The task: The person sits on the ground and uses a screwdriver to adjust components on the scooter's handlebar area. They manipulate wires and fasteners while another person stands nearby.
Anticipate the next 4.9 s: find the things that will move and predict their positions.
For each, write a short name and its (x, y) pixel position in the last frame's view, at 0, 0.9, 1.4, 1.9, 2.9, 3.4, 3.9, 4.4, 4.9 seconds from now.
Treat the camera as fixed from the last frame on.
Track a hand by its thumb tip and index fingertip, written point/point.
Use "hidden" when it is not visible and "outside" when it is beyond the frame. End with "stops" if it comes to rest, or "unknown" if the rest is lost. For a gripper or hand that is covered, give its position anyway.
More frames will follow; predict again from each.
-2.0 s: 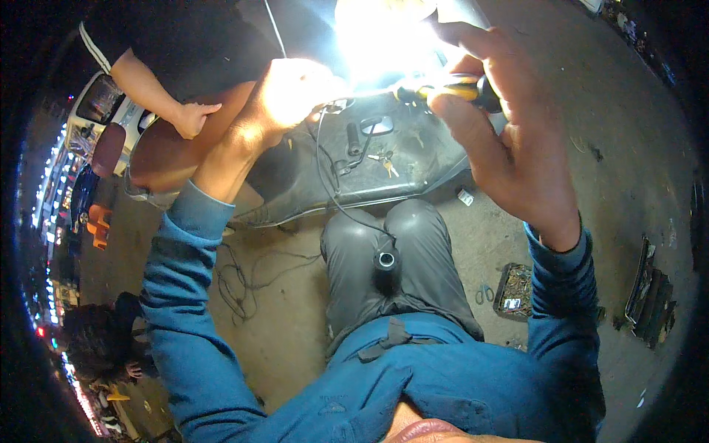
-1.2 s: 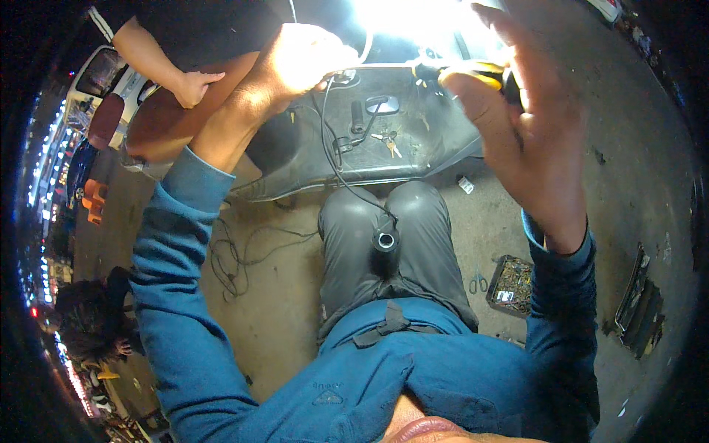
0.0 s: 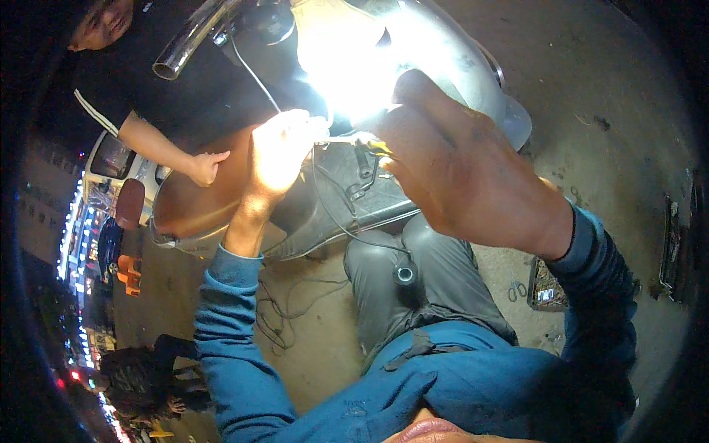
yellow and black screwdriver: (369, 142) (378, 153) (375, 151) (415, 134) (451, 96) (429, 82) (445, 96) (461, 109) hidden
left hand: (312, 128)/(317, 125) (310, 144)/(301, 124) (310, 123)/(310, 124) (323, 116)/(328, 122) (304, 135)/(316, 120) (321, 111)/(333, 113) (324, 104)/(330, 108) (330, 102)/(329, 118) (327, 105)/(329, 120)
right hand: (382, 173)/(375, 128) (410, 172)/(409, 158) (420, 169)/(404, 154) (448, 162)/(434, 146) (470, 131)/(454, 114) (464, 144)/(451, 129) (467, 150)/(455, 135) (465, 142)/(454, 127) (464, 145)/(456, 128)

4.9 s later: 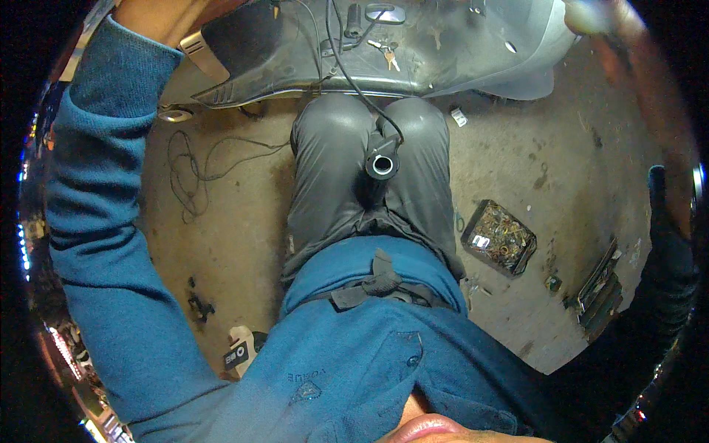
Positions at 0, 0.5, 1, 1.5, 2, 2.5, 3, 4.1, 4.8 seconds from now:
yellow and black screwdriver: hidden hidden hidden outside outside outside (500, 27) outside outside
right hand: (583, 70)/(583, 47) (571, 84)/(574, 64) (572, 64)/(578, 47) (402, 10)/outside outside outside (519, 75)/(527, 43) (550, 48)/(545, 16) (512, 38)/(510, 12)

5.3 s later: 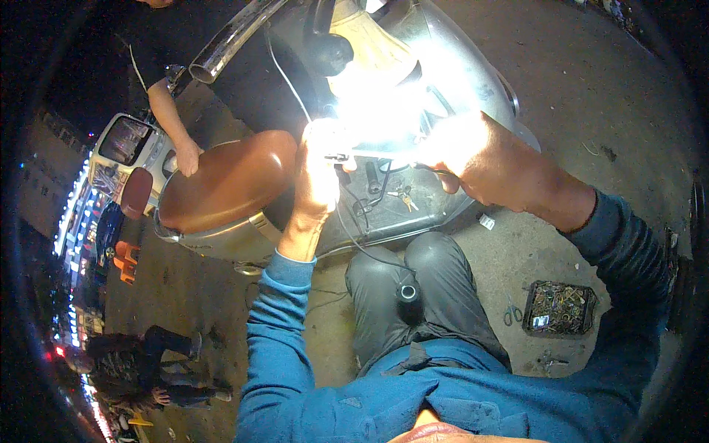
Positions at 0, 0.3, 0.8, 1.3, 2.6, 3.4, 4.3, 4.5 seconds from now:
yellow and black screwdriver: (419, 157) (406, 154) (404, 154) (409, 149) (420, 152) (394, 151) (396, 144) (390, 146)
wired handlebar switch housing: (335, 148) (332, 147) (334, 146) (328, 144) (325, 143) (318, 143) stops
left hand: (315, 138)/(341, 132) (315, 132)/(340, 135) (312, 134)/(338, 131) (357, 161)/(340, 129) (357, 155)/(338, 129) (348, 158)/(331, 133) stops
right hand: (432, 174)/(425, 160) (433, 175)/(422, 157) (420, 166)/(423, 161) (422, 160)/(415, 146) (431, 159)/(430, 147) (409, 169)/(402, 147) (424, 165)/(404, 136) (420, 168)/(398, 146)

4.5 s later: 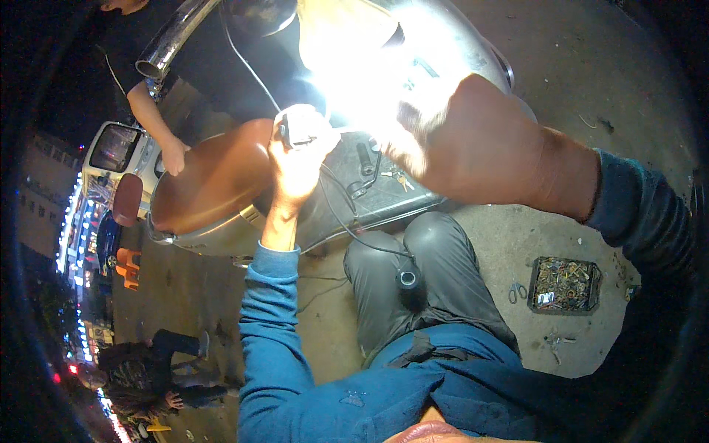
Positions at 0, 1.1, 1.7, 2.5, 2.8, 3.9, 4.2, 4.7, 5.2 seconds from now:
yellow and black screwdriver: (374, 125) (391, 131) (479, 142) hidden hidden hidden hidden hidden hidden
wired handlebar switch housing: (300, 130) (304, 126) (299, 125) (274, 130) (280, 133) (296, 130) (303, 134) (307, 135) (310, 135)
small metal fastener: hidden hidden hidden hidden hidden hidden (398, 161) (377, 148) (369, 148)
left hand: (335, 137)/(316, 115) (341, 136)/(317, 112) (339, 131)/(309, 108) (300, 138)/(299, 119) (323, 135)/(305, 108) (340, 139)/(314, 113) (339, 145)/(318, 115) (325, 149)/(315, 116) (326, 149)/(315, 110)
right hand: (410, 147)/(383, 125) (401, 140)/(404, 134) (506, 168)/(498, 136) (537, 303)/(545, 299) (513, 246)/(519, 238) (418, 175)/(422, 176) (402, 164)/(401, 160) (404, 149)/(396, 138) (385, 149)/(381, 143)

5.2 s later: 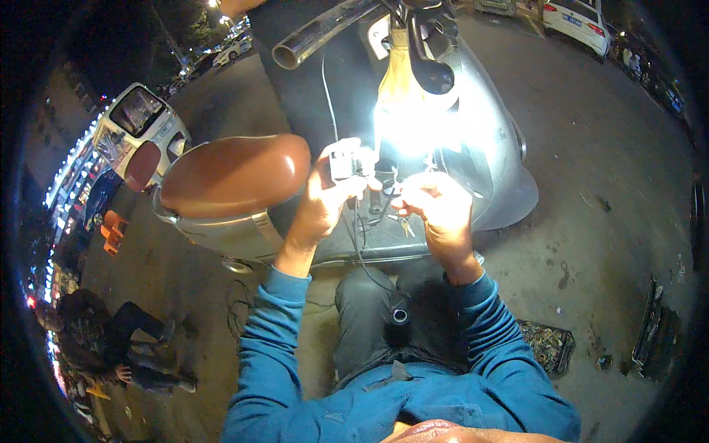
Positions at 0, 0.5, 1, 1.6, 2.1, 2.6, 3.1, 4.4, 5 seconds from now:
wired handlebar switch housing: (349, 164) (351, 165) (363, 171) (357, 171) (357, 168) (354, 171) (353, 169) stops
small metal fastener: (397, 188) (383, 176) (382, 173) hidden hidden hidden hidden hidden hidden
left hand: (360, 180)/(358, 144) (365, 183)/(356, 145) (376, 183)/(359, 146) (368, 178)/(355, 146) (369, 176)/(352, 143) (363, 193)/(356, 148) (359, 180)/(359, 149) (361, 175)/(363, 150) (370, 172)/(367, 153)
right hand: (410, 193)/(407, 186) (395, 177)/(390, 173) (391, 164)/(395, 155) (368, 176)/(370, 165) (365, 180)/(361, 165) (369, 176)/(360, 162) (368, 172)/(367, 160) (385, 166)/(380, 161) (381, 169)/(380, 160)

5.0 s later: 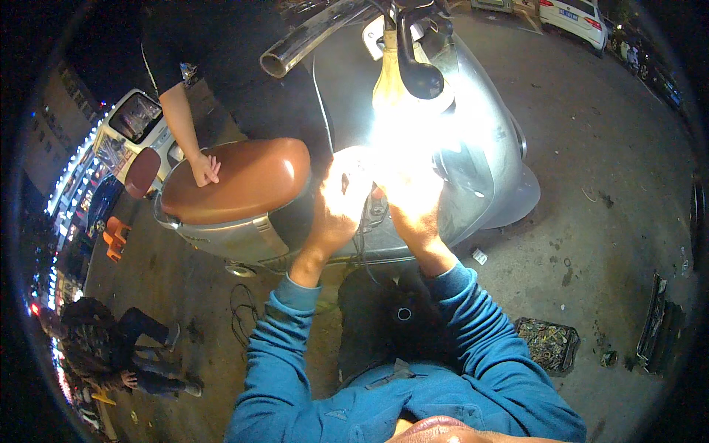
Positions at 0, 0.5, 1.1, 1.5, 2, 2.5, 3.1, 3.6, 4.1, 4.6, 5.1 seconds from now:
left hand: (368, 175)/(365, 155) (366, 173)/(361, 153) (367, 179)/(361, 152) (372, 183)/(366, 151) (368, 180)/(365, 149) (369, 178)/(364, 151) (367, 176)/(366, 153) (365, 172)/(368, 161) (350, 155)/(361, 153) stops
right hand: (379, 171)/(378, 162) (367, 177)/(361, 169) (389, 171)/(385, 164) (387, 177)/(378, 166) (383, 166)/(379, 167) (377, 172)/(373, 160) (377, 166)/(377, 157) (374, 169)/(379, 149) (374, 181)/(374, 170) (361, 192)/(371, 161) (371, 180)/(378, 154)

